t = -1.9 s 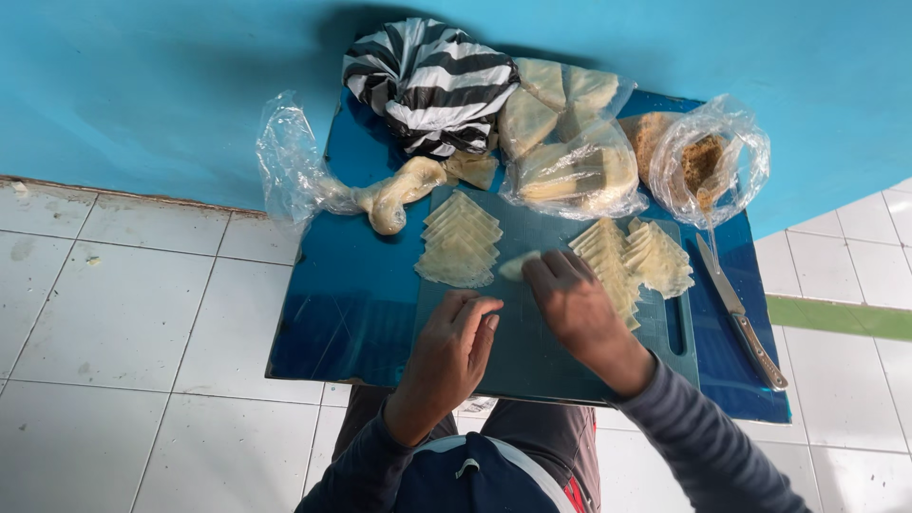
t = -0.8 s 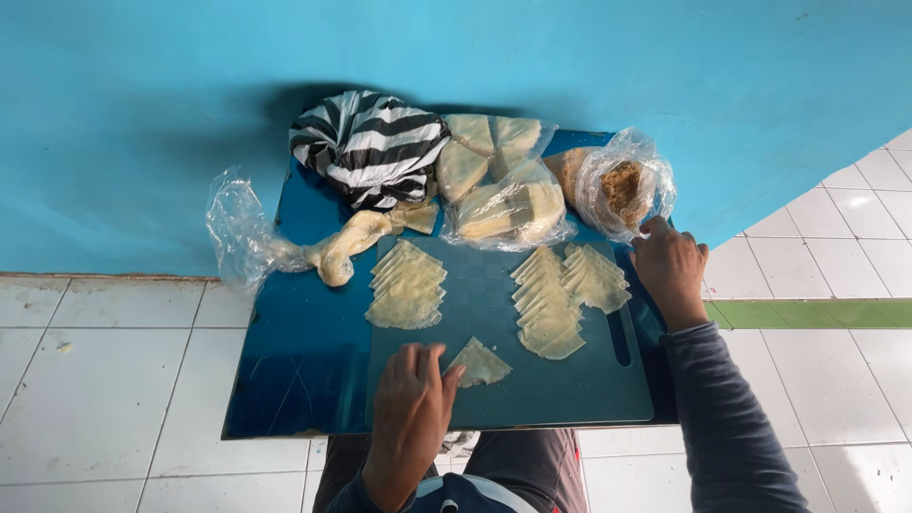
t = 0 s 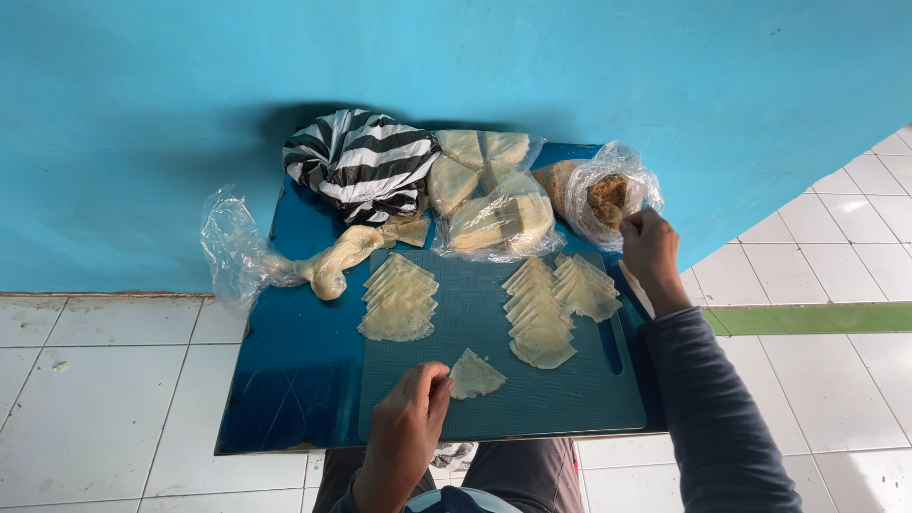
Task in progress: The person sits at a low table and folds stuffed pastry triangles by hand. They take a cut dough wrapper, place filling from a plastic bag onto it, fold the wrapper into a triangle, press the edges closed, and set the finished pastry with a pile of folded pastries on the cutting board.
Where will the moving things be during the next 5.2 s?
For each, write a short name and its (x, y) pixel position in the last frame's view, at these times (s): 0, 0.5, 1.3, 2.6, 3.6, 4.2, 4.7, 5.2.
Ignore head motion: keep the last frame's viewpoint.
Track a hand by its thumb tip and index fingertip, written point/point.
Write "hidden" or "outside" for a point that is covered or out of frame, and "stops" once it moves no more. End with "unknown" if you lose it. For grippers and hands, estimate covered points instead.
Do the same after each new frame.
small clear plastic spoon: (621, 214) (572, 289) (486, 376) (615, 241) stops
left hand: (453, 384)/(443, 373) (442, 385)/(433, 381) (446, 383)/(439, 377) (453, 389)/(447, 375) (460, 394)/(462, 372) (461, 391)/(460, 373) (470, 406)/(464, 379) (470, 399)/(462, 376)
right hand: (620, 216)/(624, 213) (595, 303)/(589, 296) (514, 397)/(494, 376) (510, 394)/(504, 370) (502, 387)/(500, 371) (481, 384)/(476, 372) (489, 405)/(477, 378) (487, 396)/(474, 367)

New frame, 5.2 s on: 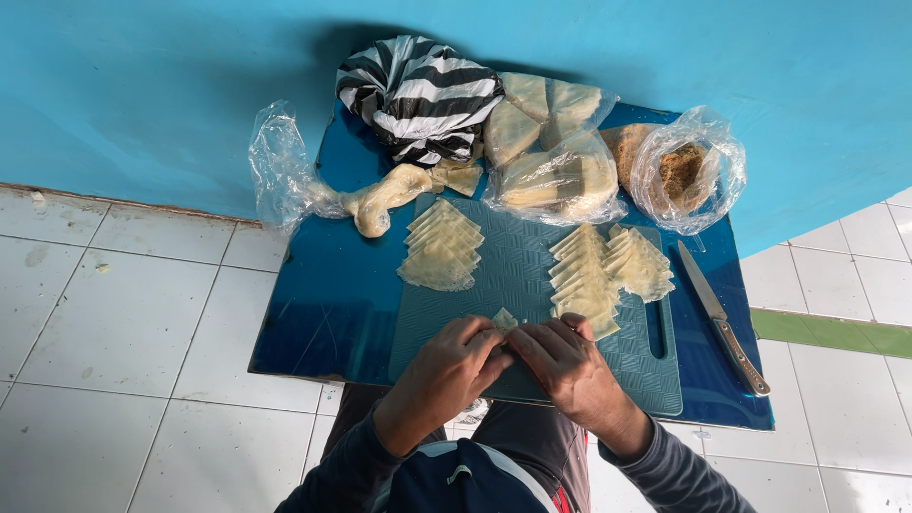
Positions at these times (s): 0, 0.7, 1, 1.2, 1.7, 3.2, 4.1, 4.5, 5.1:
thin triangular pastry wrapper: (503, 326) (507, 331) (508, 324) (505, 324) (504, 323) (498, 300) (512, 310) (515, 345) (516, 408)
left hand: (504, 363)/(499, 339) (501, 328)/(497, 318) (501, 330)/(498, 323) (504, 343)/(497, 329) (501, 334)/(490, 327) (487, 301)/(485, 286) (507, 321)/(502, 298) (505, 351)/(506, 332) (507, 421)/(505, 394)
right hand: (521, 362)/(513, 332) (513, 334)/(513, 321) (511, 347)/(506, 332) (508, 340)/(506, 333) (511, 338)/(510, 334) (503, 325)/(512, 275) (517, 323)/(520, 303) (525, 369)/(531, 345) (529, 430)/(532, 410)

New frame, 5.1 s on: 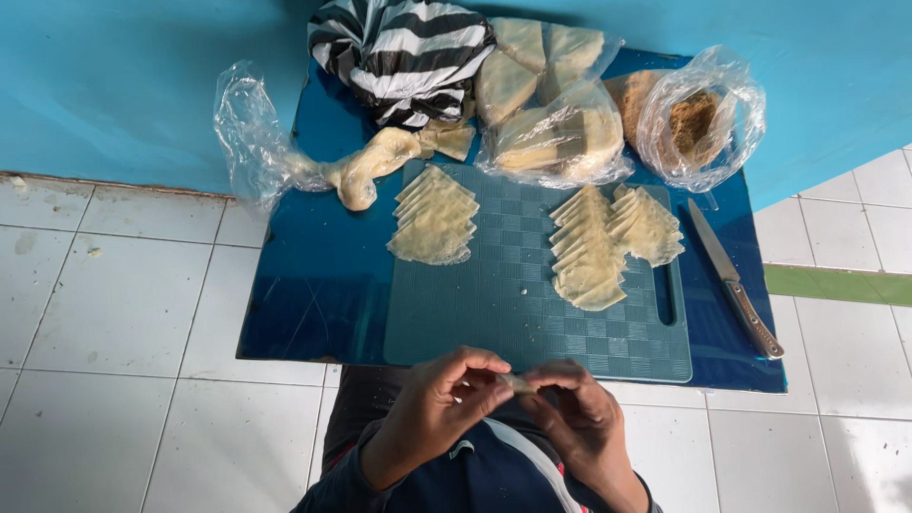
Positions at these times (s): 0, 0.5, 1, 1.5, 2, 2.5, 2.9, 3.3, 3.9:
thin triangular pastry wrapper: (429, 242) (429, 242) (429, 242) (429, 242) (429, 212) (471, 218) (529, 256) (505, 300) (505, 301)
small clear plastic spoon: (704, 182) (704, 182) (704, 182) (704, 182) (704, 182) (704, 182) (704, 182) (704, 182) (700, 149)
left hand: (506, 396)/(503, 368) (423, 400)/(415, 378) (384, 348)/(370, 331) (403, 258)/(382, 234) (411, 243)/(408, 238) (417, 253)/(410, 235) (476, 293)/(475, 261) (485, 305)/(478, 276) (476, 302)/(473, 289)
right hand: (528, 403)/(531, 383) (517, 361)/(513, 343) (562, 449)/(552, 422) (453, 285)/(448, 263) (416, 245)/(423, 234) (490, 207)/(488, 203) (530, 286)/(531, 269) (715, 228)/(714, 220) (704, 163)/(712, 157)

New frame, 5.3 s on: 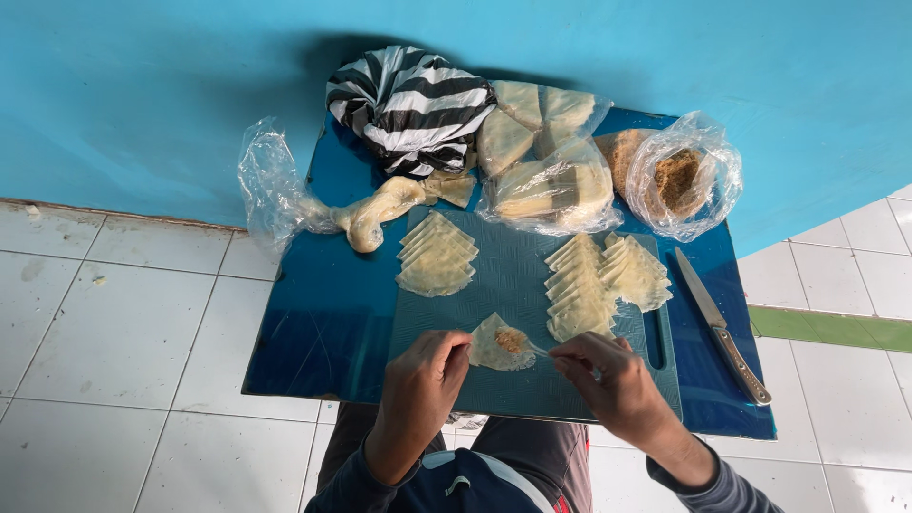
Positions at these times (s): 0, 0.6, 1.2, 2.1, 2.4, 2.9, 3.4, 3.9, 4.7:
small clear plastic spoon: (536, 349) (537, 359) (712, 218) (687, 233) stops
left hand: (468, 348)/(465, 338) (470, 350)/(467, 338) (474, 351)/(471, 336) (485, 364)/(489, 347) (487, 369)/(500, 347) (489, 369)/(499, 348) (489, 362)/(492, 338) (488, 368)/(495, 341) (492, 359)/(492, 343)
right hand: (560, 367)/(556, 357) (565, 388)/(547, 355) (737, 253)/(733, 251) (532, 369)/(533, 351) (533, 372)/(527, 351) (534, 354)/(526, 340) (513, 356)/(517, 339) (525, 367)/(519, 357) (499, 376)/(497, 345)

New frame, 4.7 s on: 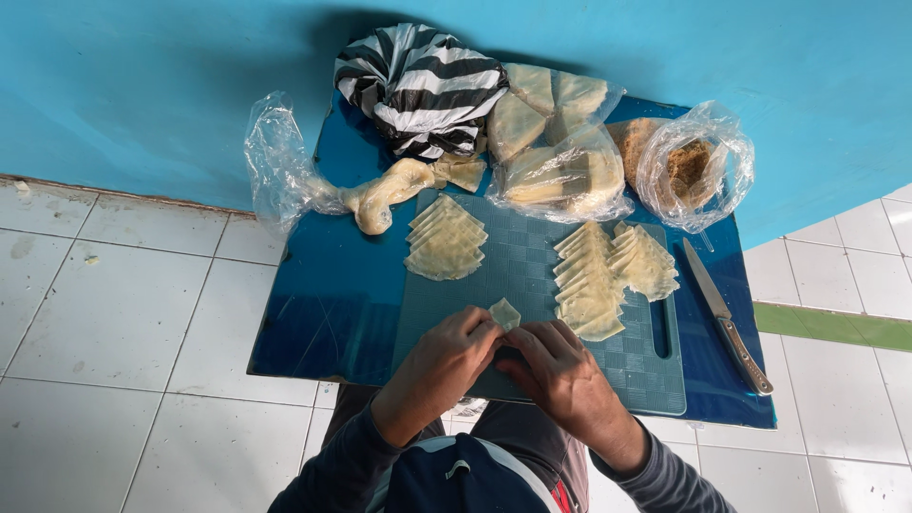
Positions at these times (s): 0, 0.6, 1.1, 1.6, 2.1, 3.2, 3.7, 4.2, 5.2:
thin triangular pastry wrapper: (504, 321) (505, 325) (498, 321) (499, 316) (496, 312) (500, 291) (501, 286) (498, 461) hidden
left hand: (498, 346)/(499, 330) (503, 320)/(497, 310) (496, 344)/(492, 328) (499, 323)/(487, 303) (496, 313)/(483, 311) (470, 283)/(470, 271) (424, 268)/(427, 248) (420, 269)/(406, 246) (414, 266)/(414, 243)
right hand: (506, 363)/(505, 332) (512, 326)/(513, 317) (502, 336)/(504, 325) (504, 330)/(506, 321) (507, 325)/(506, 313) (487, 323)/(510, 267) (507, 301)/(506, 279) (515, 465)/(503, 442) (473, 333)/(469, 305)

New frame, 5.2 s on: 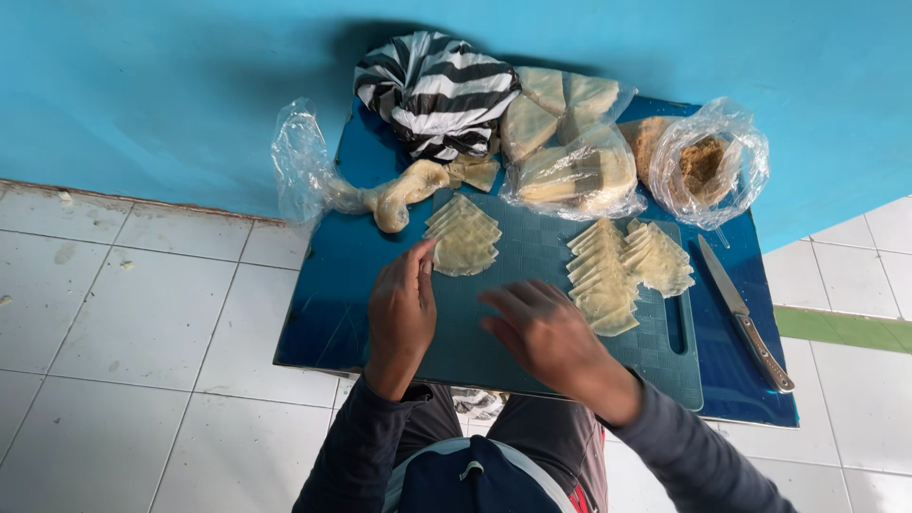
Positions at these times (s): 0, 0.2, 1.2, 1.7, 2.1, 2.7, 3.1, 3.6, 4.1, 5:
thin triangular pastry wrapper: (463, 255) (463, 255) (518, 294) (520, 313) stops
small clear plastic spoon: (712, 219) (712, 219) (712, 219) (712, 219) (709, 200) (713, 193) (709, 210) (546, 315) (546, 318) (710, 208)
left hand: (431, 265)/(431, 241) (426, 262)/(428, 238) (484, 301)/(484, 277) (496, 314)/(491, 299) (489, 318)/(485, 308) (490, 315)/(486, 305) (488, 316)/(484, 306) (487, 314)/(483, 305) (487, 316)/(483, 306) (493, 320)/(490, 304)
right hand: (489, 329)/(485, 302) (437, 285)/(446, 255) (525, 339)/(512, 308) (745, 211)/(754, 205) (709, 215)/(716, 210) (714, 200)/(719, 198) (725, 233)/(719, 229) (568, 328)/(565, 323) (571, 334)/(558, 314) (695, 273)/(689, 271)

